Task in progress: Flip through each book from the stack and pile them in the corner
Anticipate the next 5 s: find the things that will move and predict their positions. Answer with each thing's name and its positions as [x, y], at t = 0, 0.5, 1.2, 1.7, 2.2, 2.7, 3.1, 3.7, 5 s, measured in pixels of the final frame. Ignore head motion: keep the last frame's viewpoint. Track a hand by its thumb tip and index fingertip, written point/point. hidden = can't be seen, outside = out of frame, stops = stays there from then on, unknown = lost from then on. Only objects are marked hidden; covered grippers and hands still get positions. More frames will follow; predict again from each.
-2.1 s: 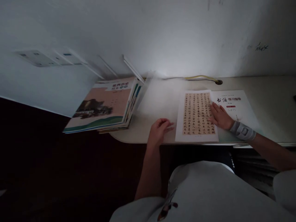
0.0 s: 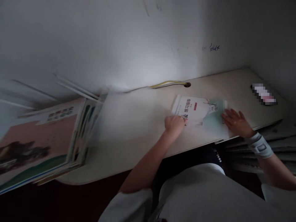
white and green calligraphy book in a clear jacket: [200, 115] [201, 116] [203, 124] [203, 122] [201, 123] [200, 121] [202, 123] [202, 120] [201, 119]
left hand: [188, 119]/[181, 123] [178, 99]/[177, 98] [174, 106]/[175, 100] [177, 106]/[179, 98] [214, 135]/[208, 119] [204, 129]/[201, 117] [190, 120]/[183, 110] [171, 104]/[170, 101] [172, 101]/[171, 102]
right hand: [224, 122]/[220, 116] [220, 99]/[221, 97] [215, 98]/[211, 97] [214, 96]/[211, 93] [215, 95]/[212, 91] [198, 131]/[195, 114] [213, 106]/[215, 98] [221, 94]/[222, 93] [221, 93]/[222, 95]

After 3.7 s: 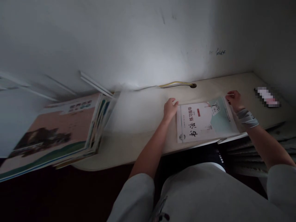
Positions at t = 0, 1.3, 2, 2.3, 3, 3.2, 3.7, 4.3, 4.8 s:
white and green calligraphy book in a clear jacket: [206, 120] [205, 117] [203, 121] [203, 122] [206, 122] [203, 122] [205, 125] [214, 112] [224, 89]
left hand: [177, 103]/[177, 100] [179, 99]/[178, 100] [209, 111]/[207, 102] [205, 110]/[203, 102] [192, 107]/[192, 106] [197, 105]/[196, 105] [198, 105]/[196, 107] [206, 96]/[205, 98] [217, 86]/[217, 82]
right hand: [225, 96]/[226, 94] [225, 94]/[226, 96] [202, 104]/[203, 100] [202, 111]/[202, 101] [213, 110]/[214, 100] [210, 137]/[204, 128] [216, 144]/[209, 146] [223, 127]/[220, 128] [226, 103]/[224, 99]

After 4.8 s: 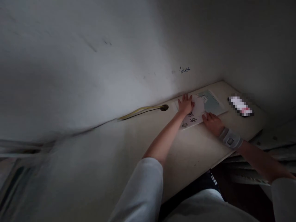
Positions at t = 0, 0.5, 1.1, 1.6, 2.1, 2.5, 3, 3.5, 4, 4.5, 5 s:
white and green calligraphy book in a clear jacket: [200, 108] [197, 102] [197, 109] stops
clear plastic book cover: [88, 166] [88, 166] [88, 166] [96, 167] [90, 173] [82, 180] [97, 192] [126, 177] [129, 177] [107, 201] [107, 201]
left hand: [193, 103]/[192, 97] [194, 113]/[188, 105] [174, 125]/[171, 114] [127, 193]/[116, 180] [120, 198]/[127, 190] outside/[78, 220] outside outside [153, 212]/[141, 189] unknown
right hand: [206, 121]/[203, 116] [206, 113]/[203, 109] [193, 116]/[190, 109] [135, 187]/[137, 164] [136, 184]/[136, 162] [134, 177]/[129, 162] [175, 194]/[166, 171] [196, 184]/[186, 165] [199, 179]/[190, 166] [177, 181]/[167, 175] [177, 187]/[168, 178]

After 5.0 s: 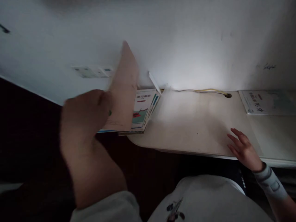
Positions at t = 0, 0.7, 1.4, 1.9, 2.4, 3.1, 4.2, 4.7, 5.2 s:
pink history book: [121, 89] [222, 113] [195, 129] [187, 127] [189, 127] [189, 127] [200, 123] [197, 126] [196, 127]
left hand: [108, 97]/[110, 108] [222, 118]/[218, 127] [176, 131]/[177, 135] [170, 129]/[171, 134] [184, 152]/[186, 138] unknown
right hand: [229, 146]/[226, 135] [229, 129]/[226, 113] [205, 149]/[207, 133] [204, 154]/[203, 136] [205, 153]/[204, 136] [205, 151]/[204, 135] [233, 130]/[235, 125] [233, 141]/[240, 130] [238, 141]/[238, 133]

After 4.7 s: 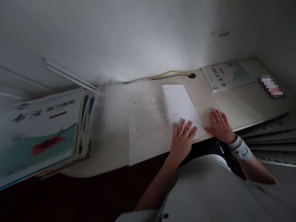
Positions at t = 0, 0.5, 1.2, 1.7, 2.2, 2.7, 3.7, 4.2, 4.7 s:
left hand: [190, 137]/[196, 129] [190, 137]/[196, 130] [190, 137]/[196, 129] [189, 137]/[197, 129] [190, 137]/[196, 129] [190, 137]/[196, 130] [190, 137]/[196, 129] [189, 133]/[194, 125] [193, 123]/[194, 116]
right hand: [206, 125]/[210, 112] [211, 123]/[209, 115] [204, 126]/[206, 114] [206, 124]/[204, 120] [213, 121]/[209, 119] [207, 126]/[213, 126] [196, 104]/[201, 94] [200, 101]/[198, 97] [202, 99]/[197, 97]

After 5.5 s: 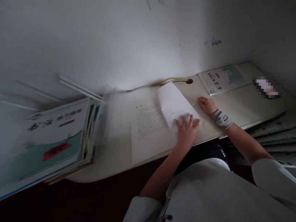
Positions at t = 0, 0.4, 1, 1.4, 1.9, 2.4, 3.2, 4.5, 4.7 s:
pink history book: [166, 123] [167, 122] [172, 122] [174, 122] [172, 121] [174, 122] stops
left hand: [195, 127]/[200, 121] [197, 128]/[201, 121] [202, 132]/[206, 126] [205, 138]/[208, 132] [199, 109]/[194, 99] [200, 110]/[195, 101] [201, 111]/[197, 101] [175, 111]/[174, 103] [177, 124]/[172, 112]
right hand: [199, 101]/[195, 102] [199, 101]/[196, 102] [200, 98]/[200, 93] [198, 104]/[199, 95] [203, 102]/[201, 98] [192, 89]/[191, 88] [201, 91]/[200, 87] [200, 92]/[201, 88] [198, 101]/[199, 93]

